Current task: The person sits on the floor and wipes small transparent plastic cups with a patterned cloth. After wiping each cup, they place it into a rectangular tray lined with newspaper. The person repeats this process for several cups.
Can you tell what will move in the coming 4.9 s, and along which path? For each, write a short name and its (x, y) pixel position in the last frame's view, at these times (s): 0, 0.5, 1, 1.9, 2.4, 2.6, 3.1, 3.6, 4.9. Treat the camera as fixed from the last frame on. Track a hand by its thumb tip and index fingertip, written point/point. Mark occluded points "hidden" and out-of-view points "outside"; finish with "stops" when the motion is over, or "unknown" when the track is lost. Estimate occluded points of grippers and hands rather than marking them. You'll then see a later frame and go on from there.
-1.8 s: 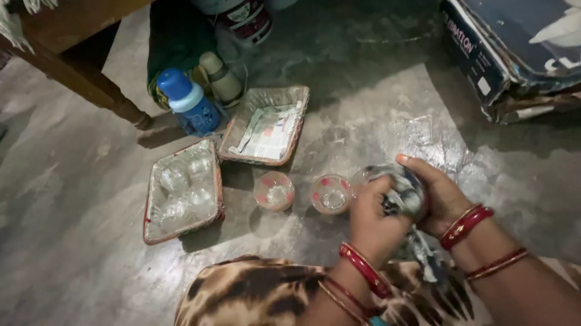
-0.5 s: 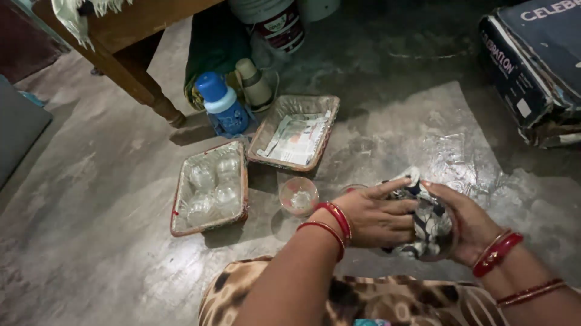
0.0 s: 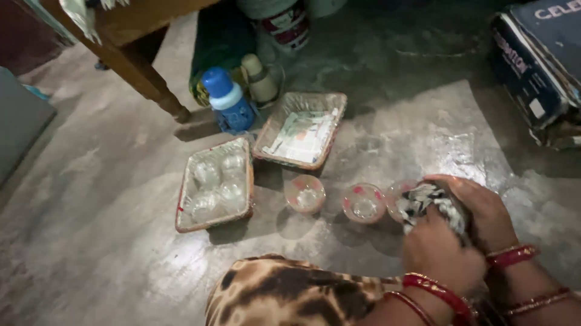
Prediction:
black and white patterned cloth: (428, 205) (422, 221) (403, 216) (414, 186) (396, 209) (353, 182) (358, 169) (388, 174) (386, 188)
clear cup with red dots: (445, 210) (438, 229) (420, 244) (421, 223) (422, 208) (405, 201) (426, 186) (401, 205) (403, 203)
left hand: (464, 245)/(443, 223) (443, 265)/(440, 243) (386, 246)/(395, 246) (440, 191)/(422, 199) (416, 208)/(402, 197) (338, 166)/(338, 162) (362, 171)/(338, 166) (387, 169)/(385, 175) (397, 196)/(382, 185)
right hand: (456, 181)/(429, 179) (439, 191)/(408, 199) (422, 207)/(402, 216) (440, 184)/(427, 179) (431, 170)/(410, 185) (443, 172)/(414, 179) (473, 162)/(431, 163) (409, 214)/(393, 201) (403, 248)/(390, 231)

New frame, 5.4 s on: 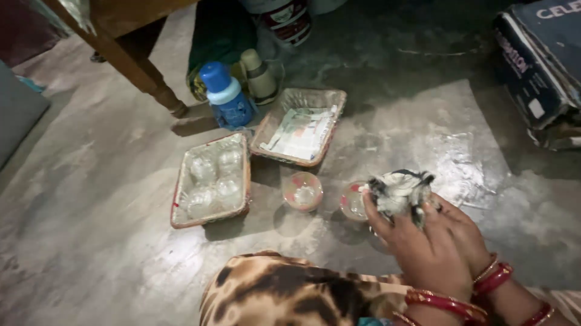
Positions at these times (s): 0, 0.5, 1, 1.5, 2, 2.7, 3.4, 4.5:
black and white patterned cloth: (399, 192) (376, 174) (398, 188) (394, 276) (369, 266) (369, 266) (379, 260) (394, 205)
clear cup with red dots: (406, 204) (411, 203) (411, 208) (400, 207) (311, 188) (295, 192) stops
clear cup with red dots: (357, 201) (357, 201) (357, 201) (357, 201) (357, 201) (352, 202) (344, 200) (392, 237)
left hand: (378, 188)/(382, 189) (381, 185)/(367, 172) (405, 181)/(392, 185) (367, 215)/(362, 223) (319, 201)/(316, 199) (301, 210)/(304, 203) (394, 269)/(386, 251) (375, 199)/(371, 190)
right hand: (424, 209)/(403, 196) (443, 194)/(420, 186) (406, 234)/(388, 221) (431, 190)/(420, 195) (380, 206)/(373, 198) (377, 230)/(365, 219) (369, 211)/(363, 205) (389, 248)/(380, 232)

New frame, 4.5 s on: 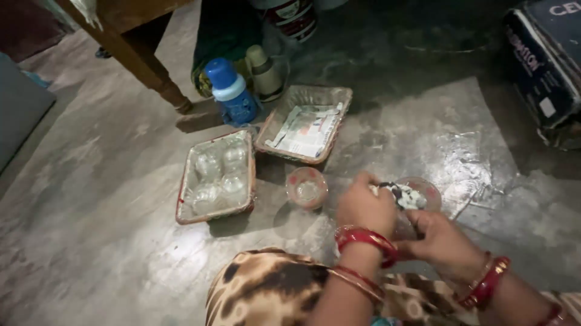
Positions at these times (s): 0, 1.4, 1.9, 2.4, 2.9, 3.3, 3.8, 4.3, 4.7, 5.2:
black and white patterned cloth: (401, 196) (388, 256) (399, 179) (379, 199) (411, 165) (426, 171) (420, 180) (385, 214) (396, 154) (406, 185)
clear cup with red dots: (399, 228) (414, 211) (420, 212) (426, 199) (431, 187) (429, 191) (416, 197) (404, 203) (422, 201) (449, 212)
left hand: (382, 190)/(378, 181) (396, 161)/(403, 166) (414, 183)/(403, 178) (454, 208)/(433, 191) (396, 146)/(406, 150) (411, 167)/(412, 167) (449, 198)/(425, 170) (356, 179)/(362, 173) (403, 168)/(375, 165) (440, 237)/(444, 232)
right hand: (395, 240)/(386, 224) (420, 246)/(407, 213) (407, 235)/(396, 211) (417, 221)/(405, 209) (435, 207)/(422, 188) (440, 192)/(413, 185) (445, 188)/(424, 175) (444, 183)/(420, 175) (448, 177)/(422, 174) (442, 172)/(421, 192)

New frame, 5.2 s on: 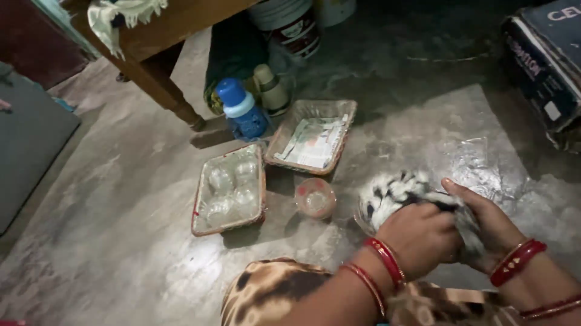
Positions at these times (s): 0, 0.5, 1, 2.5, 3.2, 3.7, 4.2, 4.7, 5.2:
black and white patterned cloth: (409, 197) (428, 211) (421, 219) (416, 204) (408, 212) (420, 247) (441, 208) (403, 247) (411, 246)
clear cup with red dots: (454, 222) (446, 226) (440, 231) (442, 206) (432, 235) (441, 217) (425, 218) (411, 218) (409, 209)
left hand: (445, 247)/(449, 242) (427, 201)/(428, 210) (462, 253)/(443, 235) (432, 207)/(411, 190) (401, 247)/(421, 227) (443, 257)/(438, 217) (465, 228)/(440, 196) (403, 194)/(390, 198) (369, 187)/(368, 196)
right hand: (445, 183)/(425, 203) (450, 193)/(429, 198) (442, 194)/(411, 202) (454, 189)/(420, 193) (433, 204)/(408, 209) (448, 192)/(419, 199) (446, 203)/(429, 200) (407, 244)/(406, 231) (421, 237)/(406, 211)

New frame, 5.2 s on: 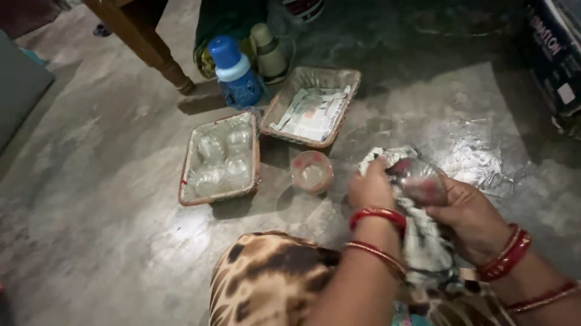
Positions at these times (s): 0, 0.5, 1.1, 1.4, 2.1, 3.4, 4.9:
black and white patterned cloth: (413, 222) (427, 231) (403, 260) (382, 253) (382, 253) (393, 187) (418, 174)
clear cup with red dots: (420, 183) (405, 203) (413, 202) (366, 179) (306, 165) (316, 168) (316, 168)
clear cup with red dots: (376, 187) (376, 187) (376, 187) (372, 186) (364, 186) (428, 184) hidden
left hand: (380, 158)/(377, 168) (368, 172)/(367, 178) (370, 195)/(375, 201) (357, 176)/(350, 174) (315, 186)/(318, 179) (376, 200)/(371, 177) (452, 185)/(424, 165)
right hand: (429, 212)/(415, 185) (420, 197)/(402, 200) (442, 179)/(423, 175) (406, 183)/(394, 179) (389, 219)/(374, 198) (442, 194)/(436, 181) (420, 216)/(409, 203)

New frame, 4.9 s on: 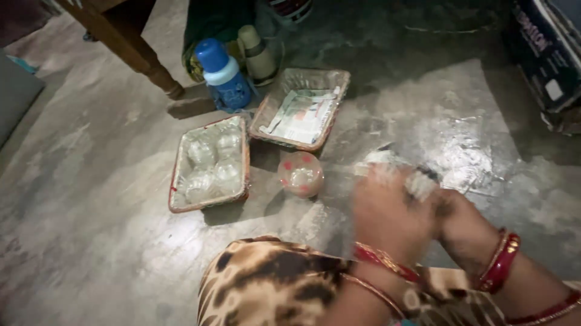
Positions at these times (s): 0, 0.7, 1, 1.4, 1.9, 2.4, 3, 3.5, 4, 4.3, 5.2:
black and white patterned cloth: (404, 177) (402, 174) (379, 165) (413, 172) (386, 190) (454, 226) (442, 209) (430, 199) (458, 191) (437, 181) (472, 178)
clear cup with red dots: hidden hidden (418, 185) (417, 197) (416, 214) (463, 198) (455, 228) (446, 210) (466, 199) (450, 186) (460, 175)
left hand: (435, 189)/(407, 169) (431, 201)/(408, 171) (374, 158)/(373, 155) (457, 201)/(431, 170) (389, 156)/(400, 165) (451, 205)/(448, 199) (444, 251)/(457, 248) (438, 204)/(428, 185) (495, 239)/(482, 200) (471, 191)/(446, 176) (507, 201)/(486, 183)
right hand: (407, 220)/(396, 206) (431, 194)/(415, 180) (439, 185)/(416, 175) (456, 183)/(432, 170) (439, 192)/(417, 186) (473, 163)/(443, 171) (441, 184)/(415, 198) (453, 177)/(426, 179) (471, 164)/(446, 177) (472, 159)/(437, 157) (492, 149)/(451, 160)

